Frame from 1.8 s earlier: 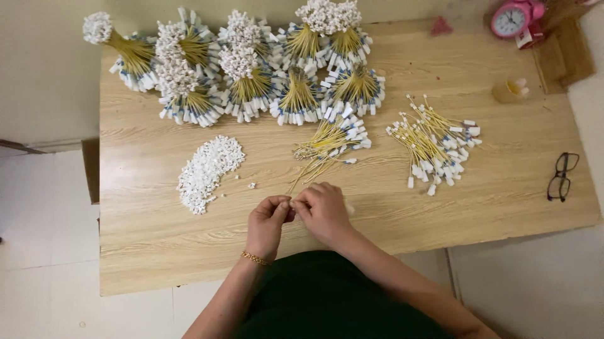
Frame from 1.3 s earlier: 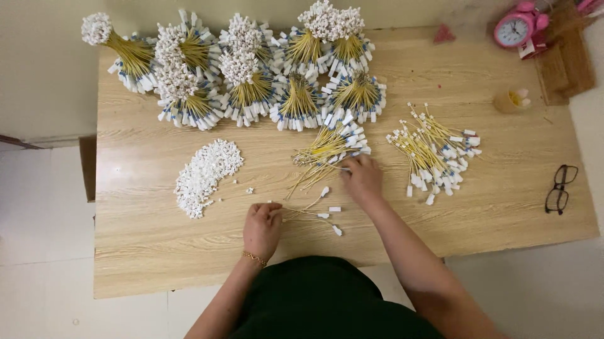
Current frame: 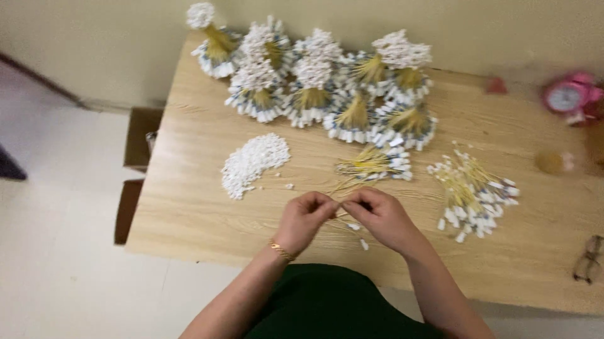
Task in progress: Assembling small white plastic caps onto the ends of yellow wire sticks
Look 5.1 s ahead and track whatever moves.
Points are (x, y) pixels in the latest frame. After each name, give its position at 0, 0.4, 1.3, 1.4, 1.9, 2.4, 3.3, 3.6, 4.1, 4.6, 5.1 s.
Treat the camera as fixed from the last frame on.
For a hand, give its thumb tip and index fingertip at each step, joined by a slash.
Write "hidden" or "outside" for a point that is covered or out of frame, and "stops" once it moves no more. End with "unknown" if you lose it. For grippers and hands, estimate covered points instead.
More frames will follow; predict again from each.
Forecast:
yellow wire with white connector: (341, 203) (347, 199) (353, 194) (353, 194) (354, 193) (350, 195) (345, 195) (349, 190) (349, 194) (349, 201) (350, 202)
small white plastic cap: hidden hidden hidden hidden (335, 186) (338, 191) (337, 196) (336, 188) (339, 193) (341, 199) (342, 200)
left hand: (336, 205)/(334, 206) (281, 183)/(278, 176) (310, 173)/(319, 167) (319, 179)/(328, 172) (331, 188)/(334, 180) (337, 196)/(338, 186) (339, 199)/(340, 190) (333, 193)/(335, 185) (332, 196)/(335, 189) (337, 200)/(339, 194) (338, 202)/(340, 196)
right hand: (346, 205)/(346, 206) (349, 199)/(349, 198) (355, 201)/(354, 196) (357, 201)/(355, 197) (358, 200)/(355, 201) (355, 196)/(356, 205) (349, 196)/(349, 201) (365, 195)/(352, 197) (353, 201)/(353, 201) (355, 204)/(357, 208) (355, 203)/(357, 205)

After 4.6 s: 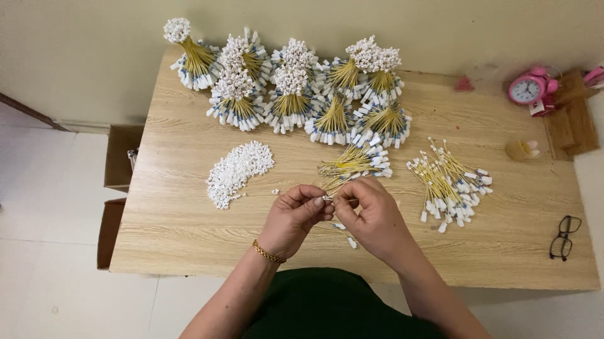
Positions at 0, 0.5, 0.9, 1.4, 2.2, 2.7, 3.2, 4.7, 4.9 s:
yellow wire with white connector: (333, 199) (334, 200) (332, 199) (315, 219) (319, 218) hidden hidden hidden hidden
yellow wire with white connector: hidden hidden hidden hidden (340, 180) (343, 168) (344, 157) (321, 215) (334, 197)
small white plastic cap: (326, 198) (327, 199) (327, 199) (300, 223) (294, 221) hidden hidden hidden hidden
left hand: (322, 199)/(323, 194) (323, 201)/(324, 195) (321, 201)/(322, 195) (298, 224)/(300, 219) (288, 222)/(292, 216) (335, 187)/(335, 170) (340, 163)/(336, 148) (314, 221)/(312, 222) (282, 200)/(276, 192)
right hand: (338, 201)/(340, 204) (338, 199)/(340, 202) (335, 198)/(341, 204) (320, 221)/(320, 218) (352, 182)/(350, 176) (355, 171)/(355, 162) (350, 164)/(348, 155) (325, 210)/(323, 210) (335, 197)/(335, 201)

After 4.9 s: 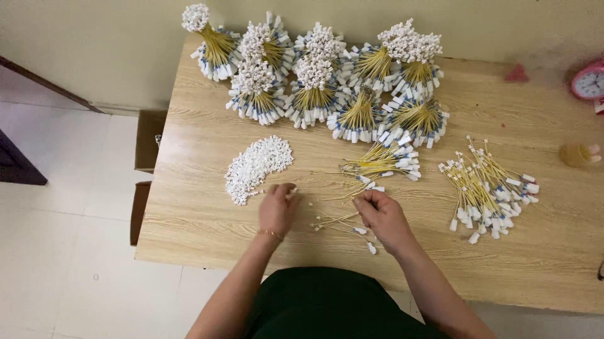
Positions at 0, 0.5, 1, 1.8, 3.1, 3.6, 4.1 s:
left hand: (301, 198)/(295, 189) (297, 185)/(292, 183) (334, 193)/(336, 184) (335, 199)/(341, 190) (328, 190)/(333, 185) (335, 198)/(339, 193) (336, 200)/(340, 195)

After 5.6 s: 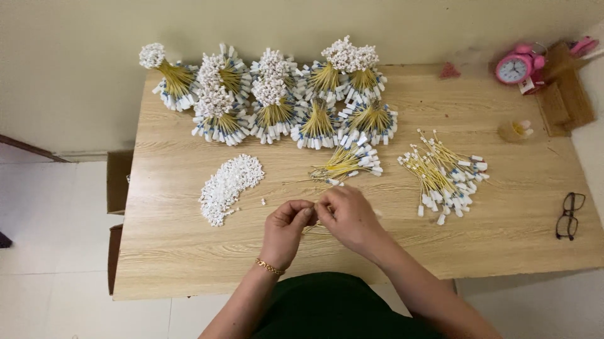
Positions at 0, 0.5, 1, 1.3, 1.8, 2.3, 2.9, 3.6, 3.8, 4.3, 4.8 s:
yellow wire with white connector: (316, 206) (318, 229) hidden hidden hidden hidden hidden hidden hidden hidden hidden
yellow wire with white connector: hidden (324, 197) (320, 198) (327, 205) (324, 209) (314, 205) (324, 201) (316, 191) (316, 192) (320, 196) (319, 196)
small white plastic cap: (313, 206) (294, 231) hidden hidden hidden hidden hidden hidden hidden hidden hidden
left hand: (309, 210)/(311, 205) (291, 235)/(291, 230) (303, 210)/(302, 192) (327, 206)/(325, 202) (293, 221)/(294, 222) (309, 209)/(309, 211) (266, 213)/(258, 207) (268, 206)/(265, 204) (284, 193)/(285, 183) (302, 194)/(311, 191) (302, 194)/(313, 197)
right hand: (317, 206)/(324, 211) (368, 191)/(370, 185) (341, 197)/(342, 193) (335, 208)/(333, 204) (363, 205)/(362, 202) (315, 210)/(310, 209) (325, 204)/(324, 203) (317, 195)/(315, 191) (318, 196)/(318, 196) (323, 197)/(324, 200) (321, 196)/(323, 201)

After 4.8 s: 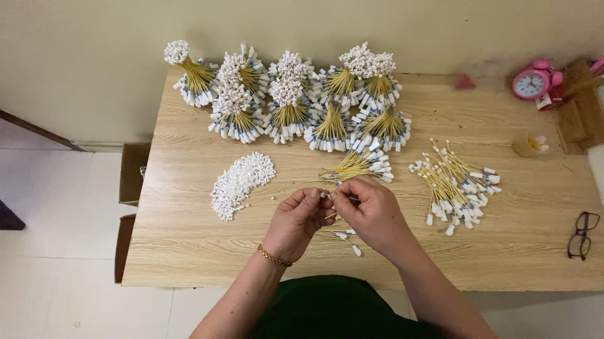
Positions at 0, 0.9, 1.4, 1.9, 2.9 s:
yellow wire with white connector: (332, 195) (327, 189) (329, 194) (330, 195) (319, 214)
small white plastic cap: (323, 195) (312, 187) (321, 194) (322, 194) hidden
left hand: (315, 191)/(325, 195) (306, 186)/(316, 191) (312, 191)/(323, 195) (313, 191)/(324, 195) (314, 215)/(317, 221)
right hand: (335, 193)/(336, 199) (336, 198)/(329, 199) (333, 196)/(334, 197) (334, 195)/(337, 199) (323, 215)/(325, 215)

